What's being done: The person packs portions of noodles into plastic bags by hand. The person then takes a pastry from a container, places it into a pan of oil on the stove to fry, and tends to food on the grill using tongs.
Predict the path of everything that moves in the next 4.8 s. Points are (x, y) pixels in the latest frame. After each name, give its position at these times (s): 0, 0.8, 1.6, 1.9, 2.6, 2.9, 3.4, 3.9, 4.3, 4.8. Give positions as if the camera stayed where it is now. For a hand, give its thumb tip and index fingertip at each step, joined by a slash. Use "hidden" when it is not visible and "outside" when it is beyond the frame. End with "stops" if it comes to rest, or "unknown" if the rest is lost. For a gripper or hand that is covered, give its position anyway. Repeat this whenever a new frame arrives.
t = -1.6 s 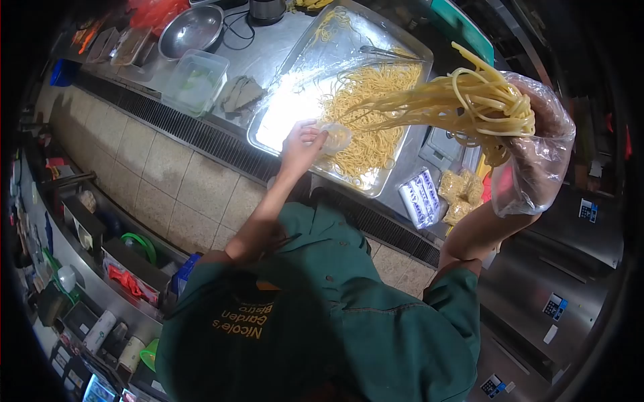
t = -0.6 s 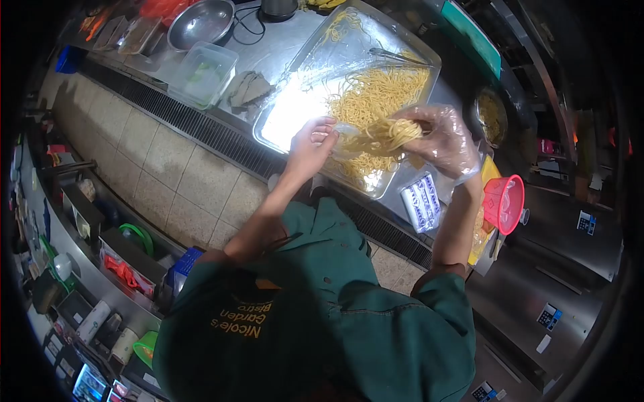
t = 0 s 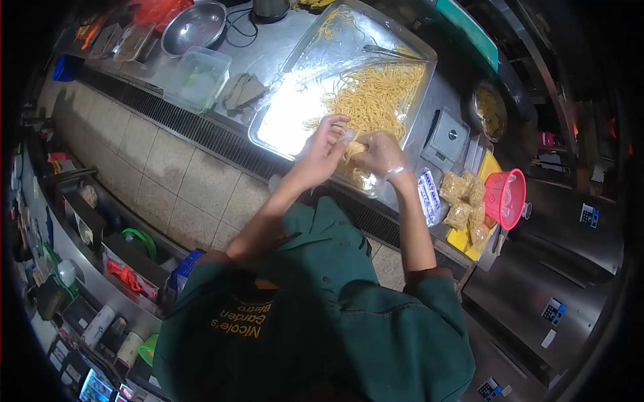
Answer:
clear plastic noodle bag: (347, 153) (344, 145) (349, 144) (338, 149) (332, 150) (327, 150) (321, 149) (323, 148) (311, 147) (313, 147)
handful of yellow noodles: (355, 150) (351, 162) (357, 154) (350, 151) (338, 150) (340, 150) (332, 153) (327, 148) stops
left hand: (345, 143)/(346, 122) (343, 168)/(354, 155) (349, 166)/(348, 154) (340, 159)/(338, 157) (325, 150)/(324, 148) (320, 147)/(319, 145) (336, 159)/(338, 154) (340, 173)/(343, 165) (318, 161)/(313, 160) (317, 156)/(311, 154)
right hand: (359, 159)/(360, 152) (363, 149)/(356, 142) (361, 149)/(355, 145) (353, 161)/(350, 157) (342, 161)/(339, 133) (348, 160)/(354, 141) (334, 160)/(338, 156) (339, 151)/(335, 140) (327, 154)/(328, 144) (331, 162)/(338, 154)

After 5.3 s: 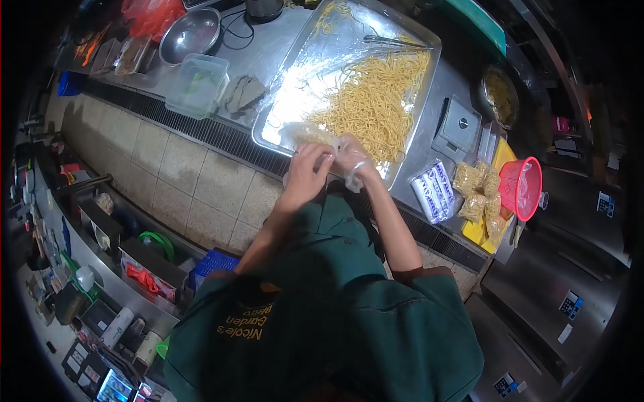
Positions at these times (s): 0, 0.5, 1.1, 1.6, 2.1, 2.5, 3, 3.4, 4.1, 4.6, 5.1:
clear plastic noodle bag: (307, 136) (320, 140) (314, 138) (308, 137) (295, 135) (293, 138) (294, 141) (299, 151) (298, 152) (303, 149) (298, 151)
handful of yellow noodles: (316, 136) (320, 137) (323, 136) (308, 134) (297, 133) (298, 135) (294, 136) (301, 150) stops
left hand: (330, 156)/(329, 151) (322, 154)/(325, 151) (295, 141)/(302, 136) (295, 133)/(303, 131) (276, 137)/(282, 131) (272, 140)/(279, 134) (286, 140)/(284, 139) (289, 144)/(286, 149) (287, 142)/(288, 145) (288, 143)/(287, 143) (288, 148)/(282, 145)
right hand: (326, 153)/(330, 149) (337, 150)/(337, 148) (340, 141)/(338, 138) (322, 134)/(319, 126) (327, 124)/(322, 107) (312, 140)/(312, 130) (304, 141)/(303, 131) (304, 147)/(305, 136) (312, 147)/(310, 131) (318, 165)/(321, 165) (347, 142)/(353, 126)

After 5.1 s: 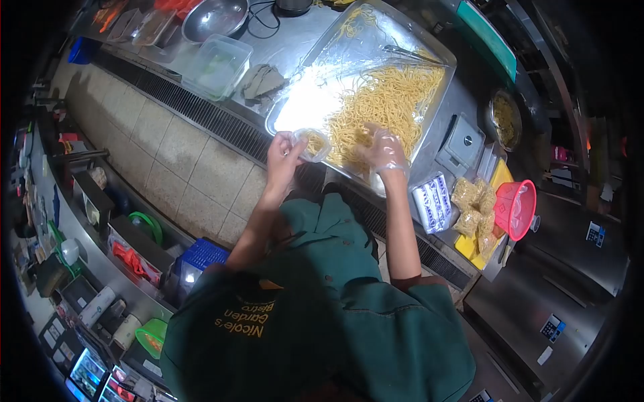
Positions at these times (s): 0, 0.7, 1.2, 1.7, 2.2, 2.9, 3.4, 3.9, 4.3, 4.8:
clear plastic noodle bag: (313, 145) (319, 138) (319, 138) (322, 138) (319, 139) (324, 144) (319, 146) (323, 150) (351, 151) (372, 167)
handful of yellow noodles: (364, 139) (385, 140) (409, 125) (416, 109) (322, 137) hidden hidden hidden hidden hidden
left hand: (305, 139)/(298, 137) (317, 138)/(308, 129) (316, 139)/(306, 130) (311, 134)/(309, 129) (307, 137)/(307, 130) (305, 140)/(303, 131) (310, 140)/(308, 137) (317, 145)/(310, 144) (326, 146)/(330, 145) (374, 151)/(380, 154)
right hand: (360, 142)/(368, 128) (406, 135)/(410, 125) (438, 126)/(443, 115) (451, 122)/(468, 100) (326, 139)/(328, 131) (330, 160)/(335, 140) (334, 141)/(344, 130) (325, 153)/(336, 150) (371, 154)/(366, 142) (351, 188)/(355, 156)

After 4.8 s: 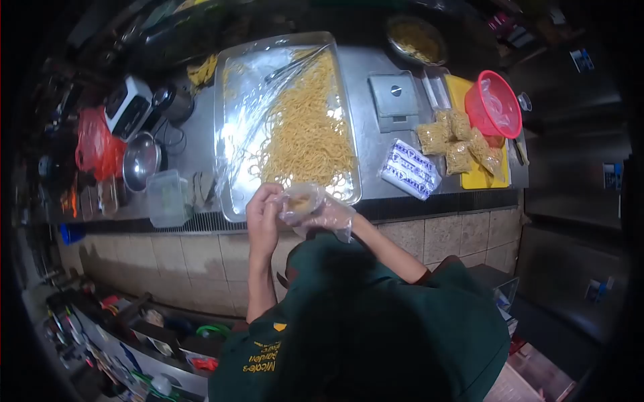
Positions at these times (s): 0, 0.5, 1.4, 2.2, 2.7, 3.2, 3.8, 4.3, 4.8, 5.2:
clear plastic noodle bag: (302, 202) (365, 135) (402, 91) (324, 131) (266, 201) (276, 198) (265, 190) stops
handful of yellow noodles: hidden hidden hidden hidden hidden (304, 128) (277, 137) (266, 134) (208, 142) (196, 174)
left hand: (277, 200)/(284, 197) (296, 166)/(304, 165) (340, 152)/(343, 156) (302, 175)/(293, 166) (258, 206)/(259, 200) (262, 198)/(264, 199) (251, 187)/(249, 182) (244, 187)/(246, 181) stops
right hand: (301, 228)/(290, 200) (386, 117)/(380, 110) (434, 96)/(437, 97) (326, 135)/(325, 132) (306, 153)/(308, 142) (314, 113)/(313, 103) (289, 123)/(282, 103) (271, 112)/(264, 94) (185, 110)/(176, 65) (173, 160)/(160, 119)

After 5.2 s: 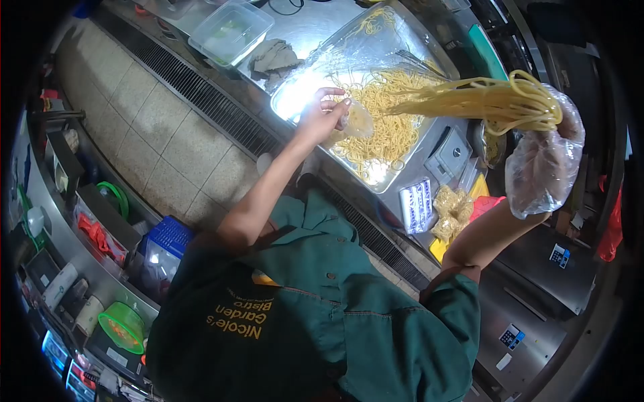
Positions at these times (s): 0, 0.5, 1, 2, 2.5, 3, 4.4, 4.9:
clear plastic noodle bag: (354, 121) (356, 119) (349, 123) (400, 152) (479, 159) (471, 166) (472, 168) (448, 177)
handful of yellow noodles: (483, 103) (369, 109) (351, 121) hidden hidden hidden hidden hidden
left hand: (349, 102)/(343, 95) (350, 103)/(343, 96) (347, 105)/(341, 96) (393, 119)/(387, 112) (451, 169)/(457, 144) (452, 167)/(458, 151) (480, 185)/(475, 171) (444, 175)/(443, 171)
right hand: (538, 119)/(542, 92) (383, 113)/(381, 101) (364, 129)/(358, 124) (423, 157)/(422, 154) (513, 177)/(510, 171) (480, 201)/(483, 198) (473, 182)/(472, 174) (464, 189)/(462, 181)

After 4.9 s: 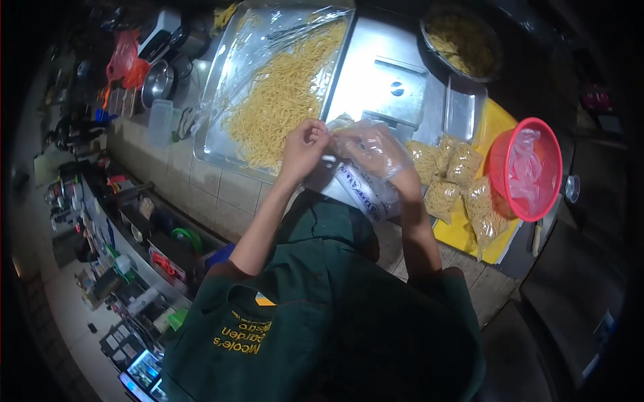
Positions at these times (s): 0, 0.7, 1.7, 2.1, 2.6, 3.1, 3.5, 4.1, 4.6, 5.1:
clear plastic noodle bag: (340, 136) (282, 125) hidden hidden hidden hidden hidden hidden hidden hidden
clear plastic container: hidden hidden (279, 400) (279, 400) (279, 400) (279, 400) (279, 400) (284, 396) (288, 395) outside
left hand: (329, 137)/(328, 132) (257, 136)/(248, 128) (287, 379)/(287, 379) (304, 389)/(305, 392) (307, 389)/(307, 391) (307, 389)/(308, 390) (304, 395)/(305, 397) (290, 401)/(296, 401) outside/(299, 401) outside
right hand: (347, 144)/(343, 133) (275, 107)/(274, 87) (262, 379)/(263, 378) (273, 395)/(272, 395) (275, 396)/(274, 395) (278, 397)/(277, 397) (288, 401)/(285, 399) (279, 398)/(275, 396) (282, 396)/(281, 394) outside

